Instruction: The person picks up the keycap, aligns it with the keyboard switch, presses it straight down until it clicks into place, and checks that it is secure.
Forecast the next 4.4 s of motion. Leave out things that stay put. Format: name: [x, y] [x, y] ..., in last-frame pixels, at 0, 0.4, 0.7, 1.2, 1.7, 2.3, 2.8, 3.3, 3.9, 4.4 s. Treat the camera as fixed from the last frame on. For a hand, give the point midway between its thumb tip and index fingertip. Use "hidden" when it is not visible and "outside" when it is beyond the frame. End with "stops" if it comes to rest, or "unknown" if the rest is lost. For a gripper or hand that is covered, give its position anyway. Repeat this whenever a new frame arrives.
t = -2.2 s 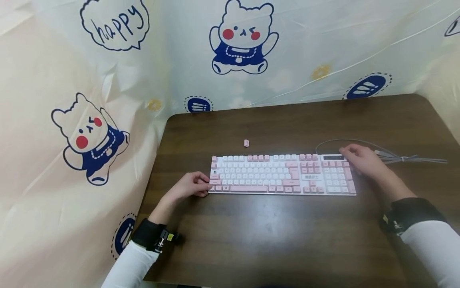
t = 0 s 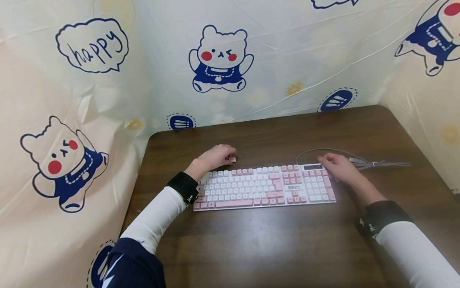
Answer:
small pink keycap: [233, 159] [225, 161] [216, 166] [198, 182] [198, 185] stops
left hand: [228, 161] [219, 164] [209, 169] [191, 184] stops

